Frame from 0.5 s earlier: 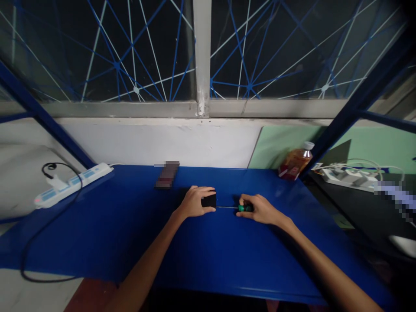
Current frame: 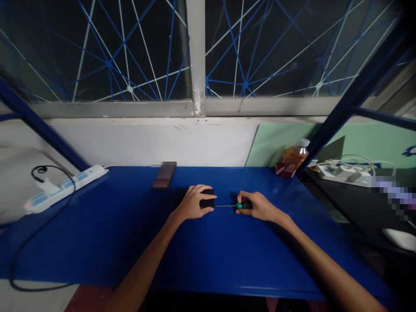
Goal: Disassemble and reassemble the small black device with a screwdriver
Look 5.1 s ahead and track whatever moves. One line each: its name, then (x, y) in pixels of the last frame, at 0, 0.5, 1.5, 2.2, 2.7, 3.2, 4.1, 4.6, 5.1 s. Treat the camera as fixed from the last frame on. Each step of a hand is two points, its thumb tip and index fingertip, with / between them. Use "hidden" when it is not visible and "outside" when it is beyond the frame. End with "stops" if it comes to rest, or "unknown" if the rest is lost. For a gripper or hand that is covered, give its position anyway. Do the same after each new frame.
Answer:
green and black screwdriver: (238, 205) (238, 205) (240, 203) (247, 195) (249, 194) (249, 194) (247, 196) (240, 202) (239, 202)
small black device casing: (200, 199) (197, 197) (195, 199) (197, 197) (206, 198) (202, 200) (203, 212) (199, 203) (198, 203)
left hand: (213, 210)/(218, 199) (213, 208)/(219, 205) (215, 208)/(218, 206) (214, 203)/(215, 190) (217, 206)/(218, 193) (213, 202)/(209, 191) (210, 205)/(212, 199) (206, 194)/(207, 194) (205, 194)/(205, 193)
right hand: (237, 211)/(240, 205) (237, 212)/(242, 204) (238, 210)/(243, 204) (245, 200)/(252, 197) (246, 199)/(253, 196) (246, 198)/(253, 195) (244, 201)/(250, 198) (239, 201)/(246, 209) (238, 202)/(248, 211)

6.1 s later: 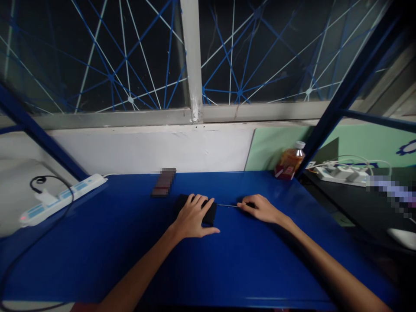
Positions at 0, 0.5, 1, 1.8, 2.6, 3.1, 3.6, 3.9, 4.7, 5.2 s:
left hand: (219, 230)/(216, 200) (222, 226)/(217, 202) (223, 220)/(219, 196) (224, 220)/(219, 195) (223, 219)/(219, 195) (223, 219)/(218, 195) (222, 219)/(219, 195) (222, 219)/(219, 195) (223, 224)/(221, 204) (224, 227)/(222, 202)
right hand: (238, 205)/(247, 213) (238, 210)/(244, 207) (236, 199)/(243, 203) (239, 201)/(244, 203) (238, 205)/(242, 201) (237, 203)/(241, 201) (237, 201)/(240, 202) (237, 205)/(242, 200) (236, 203)/(239, 201) (239, 203)/(243, 200)

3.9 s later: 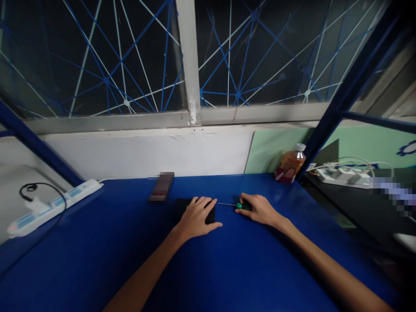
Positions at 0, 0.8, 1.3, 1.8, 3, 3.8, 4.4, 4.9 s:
left hand: (222, 225)/(219, 200) (224, 232)/(221, 209) (224, 234)/(222, 208) (225, 234)/(224, 204) (214, 214)/(212, 192) (214, 215)/(212, 192) (215, 216)/(213, 194) (216, 219)/(214, 196)
right hand: (237, 210)/(242, 205) (237, 208)/(240, 206) (240, 208)/(243, 205) (241, 208)/(245, 204) (237, 212)/(243, 216) (238, 211)/(243, 216) (238, 214)/(242, 214) (238, 210)/(247, 218)

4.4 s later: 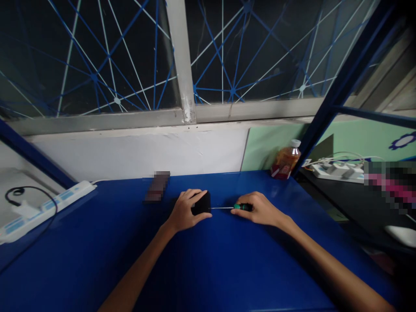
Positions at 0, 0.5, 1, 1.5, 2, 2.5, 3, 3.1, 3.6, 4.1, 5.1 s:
left hand: (210, 215)/(208, 192) (211, 217)/(210, 195) (212, 218)/(210, 195) (214, 222)/(212, 198) (213, 222)/(211, 199) (213, 221)/(212, 199) (213, 221)/(212, 199) (213, 221)/(212, 199) (213, 221)/(212, 199) (213, 221)/(213, 199) (211, 218)/(215, 216)
right hand: (233, 212)/(238, 212) (233, 208)/(243, 215) (234, 215)/(241, 213) (235, 217)/(243, 221) (234, 214)/(240, 217) (234, 216)/(239, 214) (236, 221)/(240, 213) (235, 217)/(239, 213) (236, 221)/(240, 212) (237, 216)/(241, 213) (234, 219)/(238, 214)

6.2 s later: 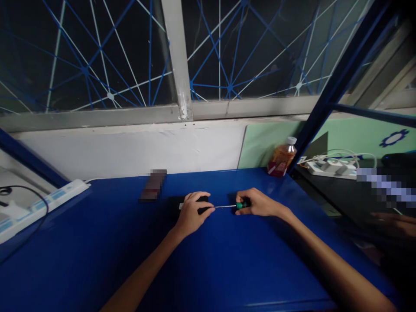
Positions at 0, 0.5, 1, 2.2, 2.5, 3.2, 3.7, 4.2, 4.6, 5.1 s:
green and black screwdriver: (237, 205) (242, 199) (241, 199) (243, 193) (243, 194) (238, 191) (238, 192) stops
small black device casing: (191, 208) (192, 208) (203, 209) (204, 205) (200, 208) (197, 203) (209, 205) (201, 204) stops
left hand: (213, 208)/(215, 208) (204, 219)/(208, 197) (217, 220)/(216, 199) (219, 215)/(219, 196) (212, 218)/(214, 198) (198, 212)/(201, 195) (213, 215)/(212, 197) (202, 215)/(203, 197) (201, 213)/(203, 196) (202, 217)/(197, 200)
right hand: (237, 214)/(243, 207) (241, 206)/(246, 202) (241, 206)/(245, 202) (242, 199)/(246, 197) (242, 199)/(247, 197) (241, 196)/(242, 191) (240, 197)/(242, 193) (240, 197)/(241, 192) (238, 197)/(241, 191) (216, 218)/(213, 195)

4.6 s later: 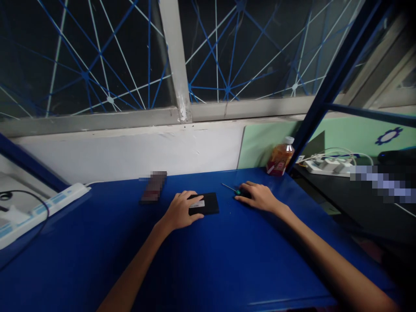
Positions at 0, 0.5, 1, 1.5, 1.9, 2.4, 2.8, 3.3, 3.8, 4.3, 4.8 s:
black base plate with green circuit board: hidden (202, 206) (199, 210) (200, 218) (200, 221) (200, 221) (200, 223) (199, 228) (203, 233) (207, 237) (205, 238)
left hand: (202, 214)/(203, 197) (203, 218)/(197, 201) (201, 220)/(197, 206) (202, 228)/(196, 207) (199, 234)/(194, 210) (196, 227)/(186, 210) (192, 224)/(183, 209) (185, 207)/(182, 205) (179, 211)/(183, 203) (191, 244)/(188, 238) (190, 224)/(187, 233)
right hand: (237, 197)/(241, 191) (216, 219)/(213, 195) (211, 233)/(209, 206) (212, 240)/(212, 215) (217, 238)/(214, 218) (215, 235)/(210, 208) (217, 238)/(211, 208) (217, 244)/(211, 214) (216, 212)/(223, 221) (218, 214)/(223, 230) (231, 199)/(241, 208)

